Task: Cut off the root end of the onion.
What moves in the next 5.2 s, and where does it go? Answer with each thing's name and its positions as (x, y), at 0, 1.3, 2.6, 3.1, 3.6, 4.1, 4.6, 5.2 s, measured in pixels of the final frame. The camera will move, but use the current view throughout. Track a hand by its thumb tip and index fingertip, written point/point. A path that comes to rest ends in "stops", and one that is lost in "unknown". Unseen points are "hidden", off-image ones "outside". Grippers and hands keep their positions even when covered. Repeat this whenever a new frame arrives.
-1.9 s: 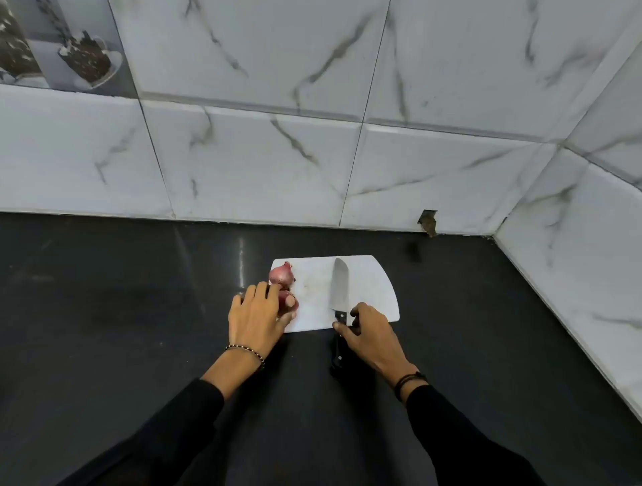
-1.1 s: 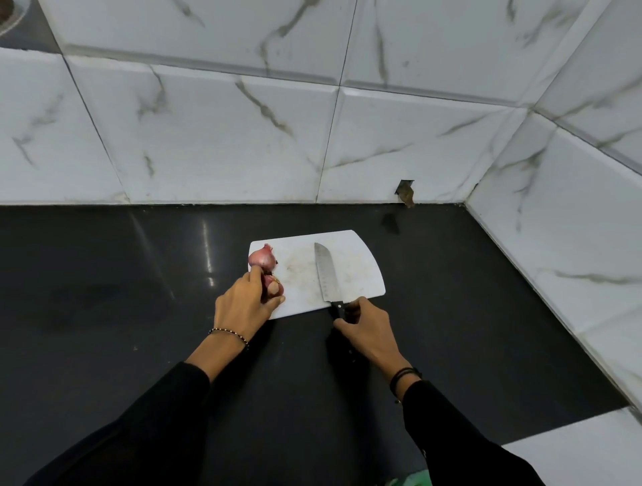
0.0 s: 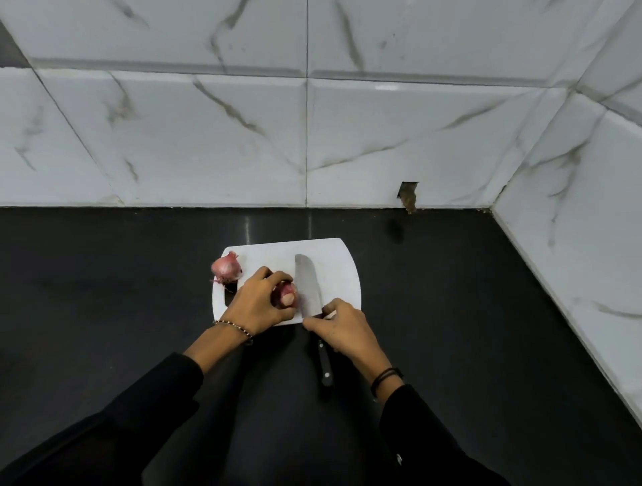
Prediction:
small red onion: (285, 295) (310, 284) (316, 280) (319, 280) (320, 281) (319, 280) (317, 280) (312, 280)
black-handled kitchen knife: (314, 314) (339, 317) (342, 309) (342, 302) (341, 301) (333, 292) (327, 287) (342, 296)
left hand: (295, 311)/(292, 280) (320, 300)/(313, 265) (319, 288)/(310, 276) (319, 286)/(313, 273) (321, 284)/(314, 272) (322, 284)/(316, 277) (317, 285)/(311, 278) (319, 291)/(308, 279)
right hand: (305, 322)/(320, 320) (337, 305)/(338, 325) (338, 299)/(341, 312) (336, 295)/(341, 304) (336, 298)/(343, 310) (339, 307)/(337, 300) (335, 305)/(332, 296) (339, 299)/(344, 307)

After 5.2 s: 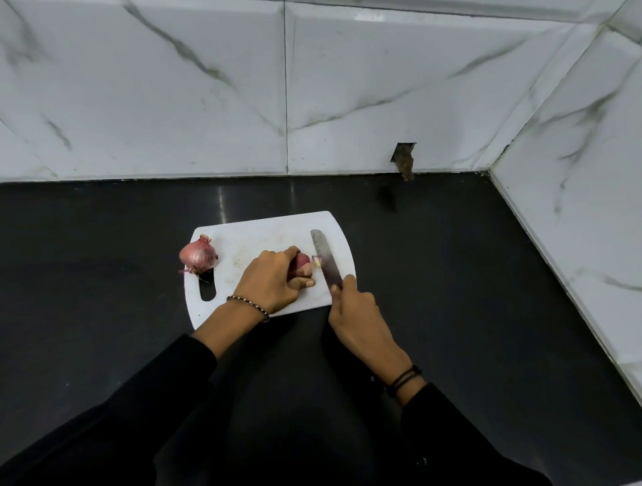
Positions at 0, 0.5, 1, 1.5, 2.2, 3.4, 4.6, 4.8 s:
small red onion: (300, 266) (291, 277) (290, 279) (293, 277) (307, 275) (315, 279) (308, 276) (305, 276)
black-handled kitchen knife: (336, 284) (342, 295) (374, 308) (330, 307) (335, 297) (321, 272) (321, 287) (319, 287)
thin oval onion root slice: (317, 262) (323, 270) (338, 274) stops
left hand: (309, 277)/(295, 264) (304, 299)/(290, 261) (301, 298)/(293, 261) (307, 293)/(291, 252) (310, 291)/(304, 258) (312, 280)/(308, 268) (313, 287)/(302, 261) (312, 287)/(300, 262)
right hand: (333, 288)/(339, 296) (340, 294)/(345, 308) (371, 294)/(366, 311) (328, 301)/(330, 321) (331, 292)/(335, 301) (327, 299)/(339, 272) (326, 314)/(326, 302) (326, 314)/(325, 299)

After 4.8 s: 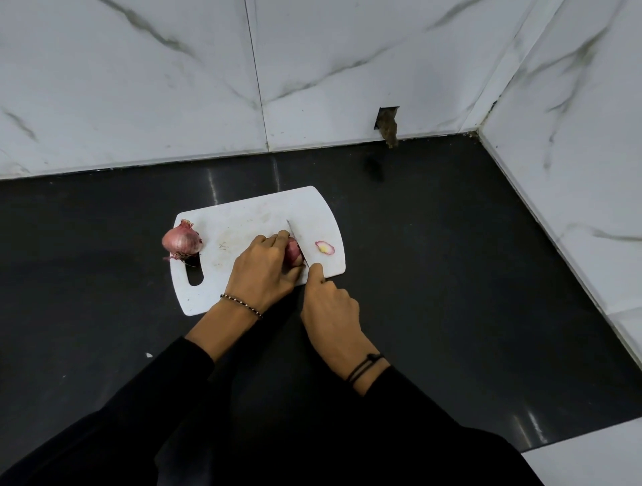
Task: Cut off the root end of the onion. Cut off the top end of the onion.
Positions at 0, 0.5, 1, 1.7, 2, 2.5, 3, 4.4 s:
small red onion: (292, 253) (276, 264) (285, 275) (279, 270) (271, 266) (275, 271) (284, 265) (295, 249)
black-handled kitchen knife: (306, 263) (318, 271) (328, 261) (356, 251) (328, 263) (318, 282) (369, 277) (333, 281)
thin oval onion root slice: (325, 248) (325, 248) (325, 248) (325, 248) (325, 248) (325, 248) (380, 260) (363, 246)
onion root slice with skin flap: hidden (291, 253) (302, 265) (344, 260) (351, 259) (366, 257) stops
left hand: (300, 263)/(286, 239) (292, 280)/(273, 248) (302, 293)/(286, 257) (298, 277)/(280, 255) (289, 271)/(271, 250) (295, 280)/(274, 260) (301, 281)/(279, 250) (309, 263)/(293, 228)
right hand: (314, 288)/(313, 273) (316, 275)/(321, 278) (300, 263)/(318, 259) (348, 250)/(352, 252) (328, 267)/(327, 256) (318, 288)/(325, 299) (368, 276)/(368, 293) (328, 266)/(332, 281)

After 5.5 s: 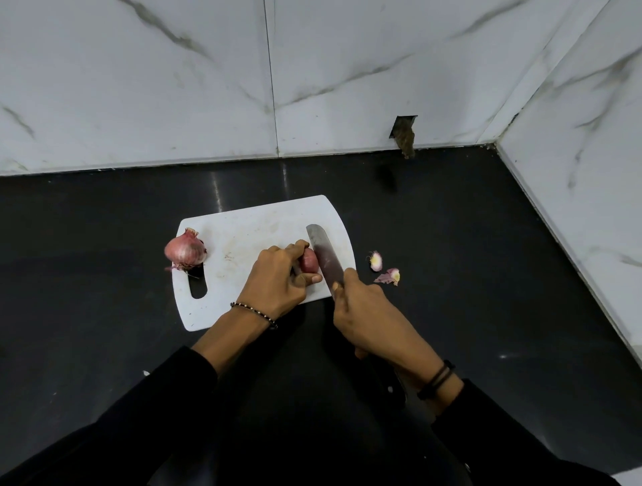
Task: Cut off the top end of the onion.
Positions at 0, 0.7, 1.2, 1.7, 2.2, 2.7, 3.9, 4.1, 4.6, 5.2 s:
small red onion: (308, 261) (308, 261) (311, 260) (309, 260) (309, 260) (308, 261) (295, 271) (296, 270) (308, 266) (312, 265)
black-handled kitchen knife: (336, 286) (330, 276) (330, 275) (326, 273) (323, 269) (322, 265) (330, 305) (337, 305) (327, 286) (327, 282)
left hand: (319, 271)/(308, 250) (319, 270)/(307, 248) (320, 267)/(311, 244) (319, 268)/(310, 251) (317, 271)/(307, 249) (312, 272)/(307, 258) (305, 289)/(300, 254) (305, 287)/(298, 250) (313, 279)/(304, 260) (321, 276)/(311, 241)
right hand: (335, 287)/(339, 294) (335, 288)/(336, 289) (336, 292)/(334, 291) (331, 302)/(329, 290) (330, 295)/(328, 279) (329, 322)/(336, 288) (325, 292)/(329, 311) (332, 289)/(331, 307) (326, 308)/(329, 304) (330, 310)/(329, 299)

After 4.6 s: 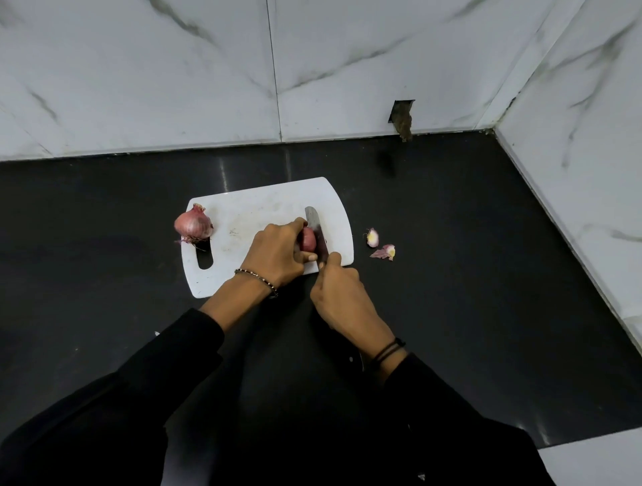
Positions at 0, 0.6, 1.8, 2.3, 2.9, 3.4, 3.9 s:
small red onion: (307, 240) (310, 239) (297, 240) (296, 240) (304, 238) (301, 237) (293, 242)
black-handled kitchen knife: (323, 256) (324, 253) (336, 259) (319, 271) (319, 270) (322, 256) (320, 263)
left hand: (311, 251)/(303, 234) (318, 249)/(310, 216) (307, 252)/(301, 226) (306, 253)/(296, 233) (310, 243)/(301, 221) (304, 248)/(296, 237) (303, 254)/(295, 228)
right hand: (322, 276)/(325, 272) (327, 279)/(326, 269) (334, 263)/(340, 271) (317, 277)/(323, 282) (321, 290)/(324, 281) (329, 303)/(333, 287) (319, 269)/(326, 275)

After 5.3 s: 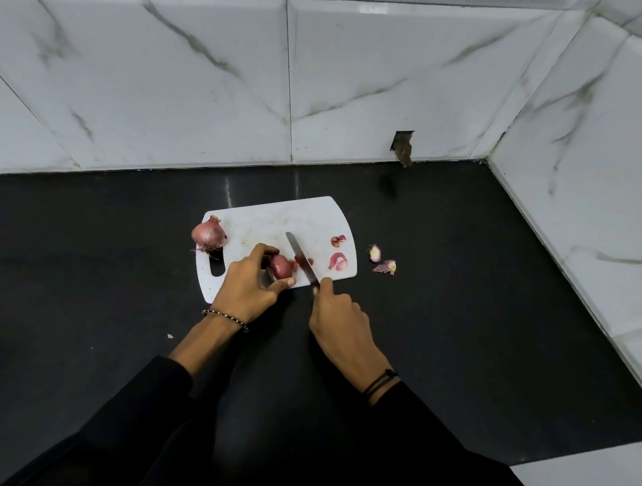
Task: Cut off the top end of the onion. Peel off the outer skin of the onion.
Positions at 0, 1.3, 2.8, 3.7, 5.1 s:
small red onion: (281, 267) (281, 270) (297, 259) (287, 285) (371, 266)
black-handled kitchen knife: (313, 280) (349, 280) (350, 285) (327, 288) (324, 269)
red onion skin scrap: (305, 262) (341, 254) (361, 242) stops
left hand: (294, 280)/(278, 252) (294, 282)/(281, 254) (308, 278)/(302, 244) (297, 307)/(288, 268) (379, 261)/(382, 267)
right hand: (317, 294)/(321, 288) (347, 289)/(351, 274) (353, 285)/(354, 299) (333, 282)/(339, 291) (398, 263)/(386, 268)

